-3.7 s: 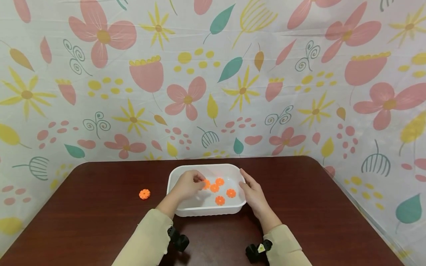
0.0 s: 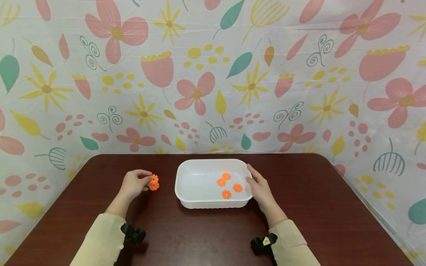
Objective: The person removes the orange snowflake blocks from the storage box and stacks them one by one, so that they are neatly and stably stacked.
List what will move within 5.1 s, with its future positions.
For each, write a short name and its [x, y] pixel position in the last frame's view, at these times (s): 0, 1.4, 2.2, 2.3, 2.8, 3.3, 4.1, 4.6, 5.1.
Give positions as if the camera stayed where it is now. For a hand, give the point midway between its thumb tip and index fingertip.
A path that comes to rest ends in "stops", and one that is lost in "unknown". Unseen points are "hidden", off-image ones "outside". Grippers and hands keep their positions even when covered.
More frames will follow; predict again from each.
left hand: [158, 176] [156, 178] [165, 170] [167, 170] [174, 170] [183, 169] [208, 173] [221, 177] [234, 183]

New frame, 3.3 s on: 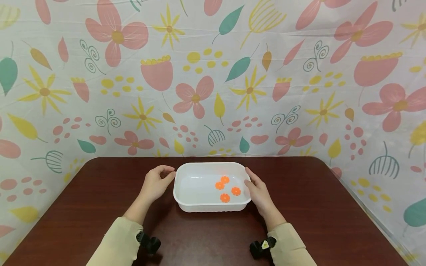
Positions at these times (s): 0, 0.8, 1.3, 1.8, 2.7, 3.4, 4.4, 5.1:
orange snowflake block: [225, 198] [225, 198] [225, 198] [225, 198] [226, 197] [223, 191] [208, 185] [198, 176]
left hand: [182, 171] [207, 175] [220, 179] [232, 186] [232, 199] [228, 188] [215, 182] [204, 172]

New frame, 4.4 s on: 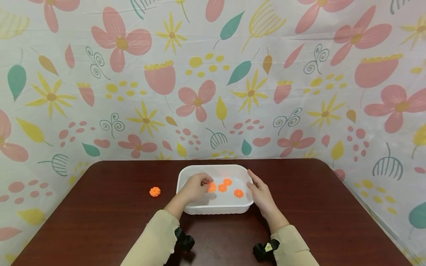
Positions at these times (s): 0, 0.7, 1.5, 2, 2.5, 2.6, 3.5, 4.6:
orange snowflake block: [211, 187] [200, 178] [185, 172] [174, 174] [168, 176] [166, 177] [154, 183] [154, 189]
left hand: [218, 184] [207, 175] [191, 171] [180, 172] [174, 175] [172, 175] [158, 181] [156, 185]

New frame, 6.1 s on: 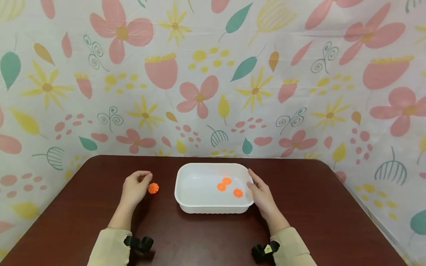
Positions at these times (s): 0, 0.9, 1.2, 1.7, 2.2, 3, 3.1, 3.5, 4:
orange snowflake block: [222, 187] [222, 187] [222, 187] [222, 187] [221, 186] [213, 180] [212, 179] [202, 175] [189, 172]
left hand: [158, 173] [210, 169] [221, 171] [229, 181] [227, 188] [219, 178] [218, 177] [209, 174] [197, 170]

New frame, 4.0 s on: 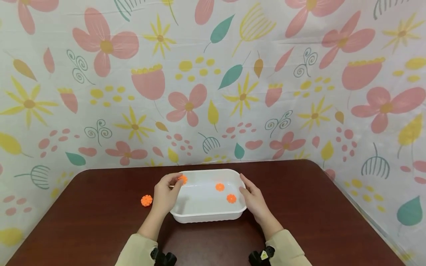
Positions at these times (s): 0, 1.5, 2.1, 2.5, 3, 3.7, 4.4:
orange snowflake block: [182, 180] [159, 178] [151, 179] [148, 183] [147, 189] [145, 196] [146, 198]
left hand: [190, 177] [165, 175] [156, 177] [153, 179] [151, 186] [149, 192] [151, 193]

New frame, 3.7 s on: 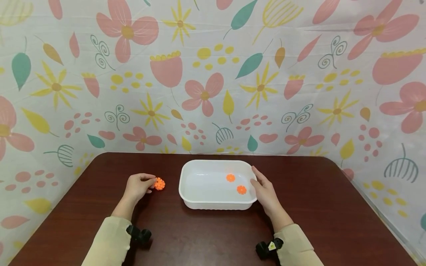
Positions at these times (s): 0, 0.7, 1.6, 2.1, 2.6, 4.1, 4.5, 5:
left hand: [162, 179] [164, 180] [160, 172] [168, 168] [182, 167] [220, 172] [229, 174] [242, 177]

